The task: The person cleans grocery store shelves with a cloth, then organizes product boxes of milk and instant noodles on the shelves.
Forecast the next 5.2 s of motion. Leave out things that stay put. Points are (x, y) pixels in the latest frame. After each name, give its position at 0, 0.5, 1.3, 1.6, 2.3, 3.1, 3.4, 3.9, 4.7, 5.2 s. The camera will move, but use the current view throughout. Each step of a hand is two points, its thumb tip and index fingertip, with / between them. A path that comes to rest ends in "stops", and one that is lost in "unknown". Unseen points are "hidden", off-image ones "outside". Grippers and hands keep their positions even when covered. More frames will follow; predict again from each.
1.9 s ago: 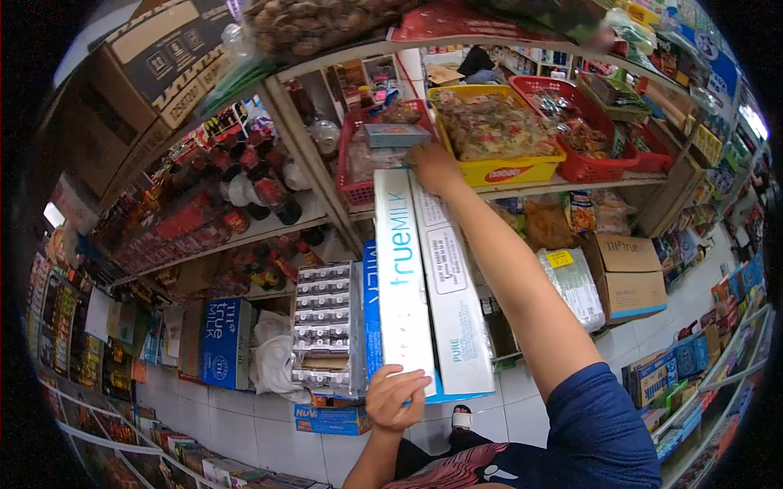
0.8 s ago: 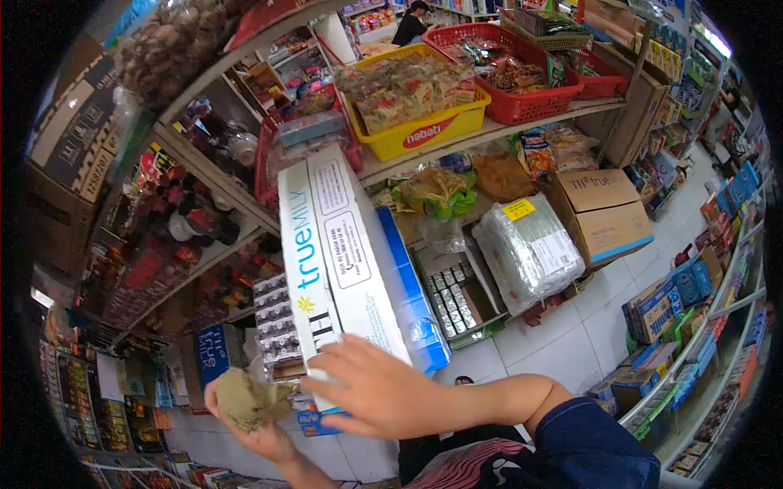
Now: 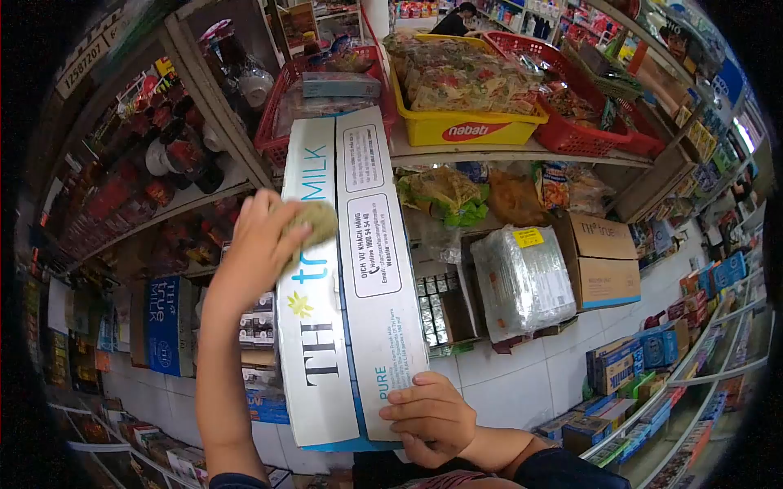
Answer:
blue and white TH true MILK cardboard box: (346, 269) (346, 275) (349, 284) (332, 292) (289, 260) (292, 255) (302, 255) (296, 256) (301, 254) (312, 253)
olive-green cleaning cloth: (312, 224) (306, 150) (308, 378) (319, 352) (266, 323) (281, 262) (316, 303) (323, 273) (322, 249) (314, 206)
left hand: (305, 231)/(302, 211) (295, 157)/(294, 147) (303, 378)/(311, 364) (306, 352)/(318, 331) (276, 342)/(284, 289) (283, 280)/(273, 253) (314, 306)/(322, 290) (325, 275)/(325, 256) (325, 247)/(325, 235) (317, 212)/(314, 193)
right hand: (403, 431)/(394, 429) (402, 429)/(396, 427) (408, 427)/(397, 427) (381, 428)/(372, 425) (277, 417)/(283, 357) (279, 416)/(283, 359) (283, 423)/(291, 366) (282, 417)/(285, 361) (282, 415)/(285, 363) (290, 425)/(300, 370)

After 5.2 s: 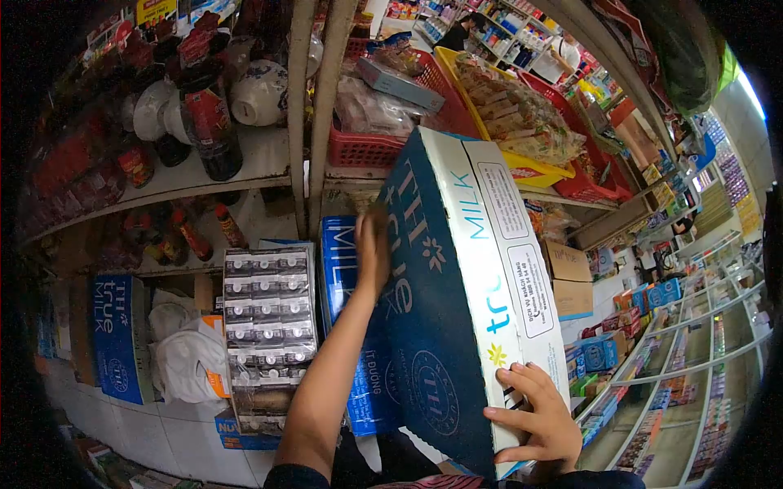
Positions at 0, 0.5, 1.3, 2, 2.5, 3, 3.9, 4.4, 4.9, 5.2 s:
olive-green cleaning cloth: (377, 222) (360, 226) (350, 206) (346, 206) (346, 217) (358, 272) (367, 317) (356, 250) (348, 221) (357, 285)
left hand: (381, 230)/(379, 207) (354, 236)/(364, 226) (356, 217)/(357, 208) (361, 216)/(363, 204) (354, 228)/(362, 207) (359, 284)/(368, 264) (377, 313)/(380, 299) (367, 263)/(368, 241) (356, 229)/(359, 210) (365, 283)/(370, 260)

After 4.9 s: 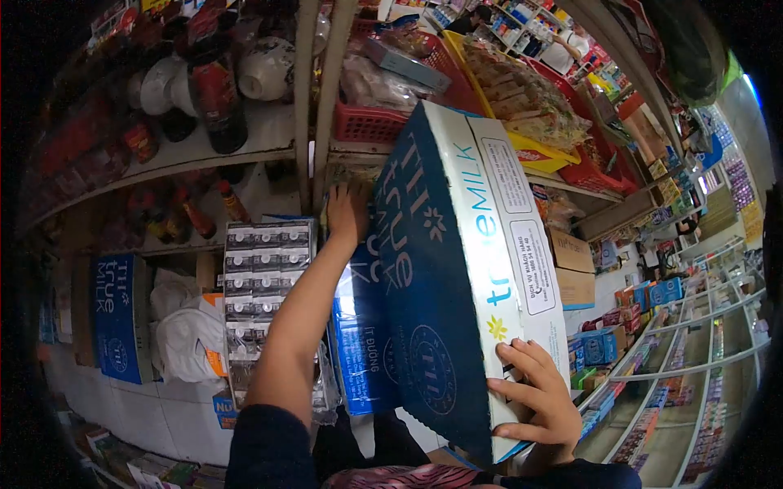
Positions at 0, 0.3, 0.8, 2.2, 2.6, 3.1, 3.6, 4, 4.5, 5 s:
olive-green cleaning cloth: (351, 196) (359, 259) (361, 269) (357, 234) (357, 239) (352, 214) (365, 272) (352, 199) (361, 263) (358, 237)
left hand: (359, 205)/(363, 185) (366, 258)/(372, 234) (369, 273)/(373, 249) (363, 249)/(367, 230) (372, 258)/(370, 230) (362, 229)/(357, 202) (368, 279)/(373, 253) (361, 209)/(364, 187) (358, 278)/(362, 250) (370, 253)/(371, 223)

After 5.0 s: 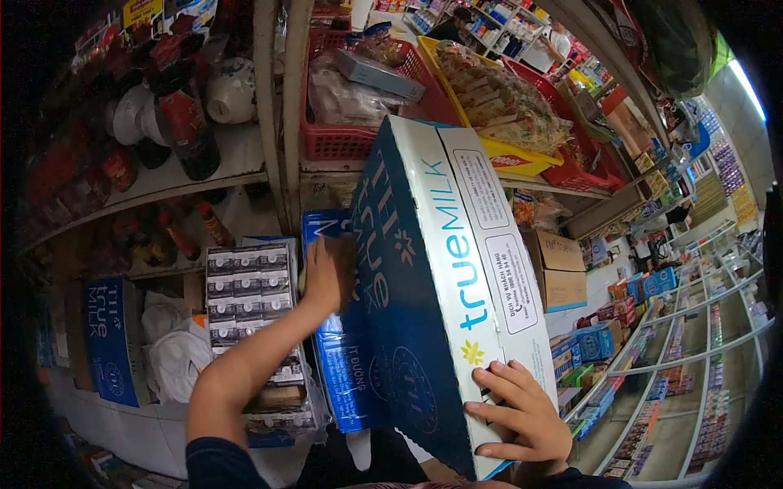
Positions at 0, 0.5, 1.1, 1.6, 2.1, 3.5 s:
olive-green cleaning cloth: (335, 257) (332, 217) (329, 225) (354, 328) (331, 231) (343, 282)
left hand: (348, 272)/(347, 242) (344, 218)/(343, 197) (335, 247)/(334, 221) (362, 340)/(366, 312) (335, 241)/(340, 221) (344, 294)/(353, 281)

